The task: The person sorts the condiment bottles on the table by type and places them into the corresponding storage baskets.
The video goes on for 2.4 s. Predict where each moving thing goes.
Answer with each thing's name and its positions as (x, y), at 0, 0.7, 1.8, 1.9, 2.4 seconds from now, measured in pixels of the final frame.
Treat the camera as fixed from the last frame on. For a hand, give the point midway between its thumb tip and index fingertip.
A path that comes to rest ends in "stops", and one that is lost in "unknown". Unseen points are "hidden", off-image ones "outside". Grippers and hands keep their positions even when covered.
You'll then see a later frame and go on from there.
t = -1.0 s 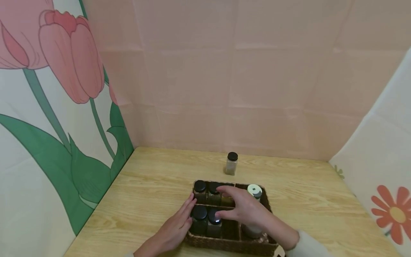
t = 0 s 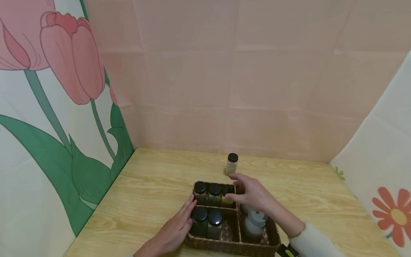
right hand: (236, 185) (246, 175) (251, 163) (251, 162) unknown

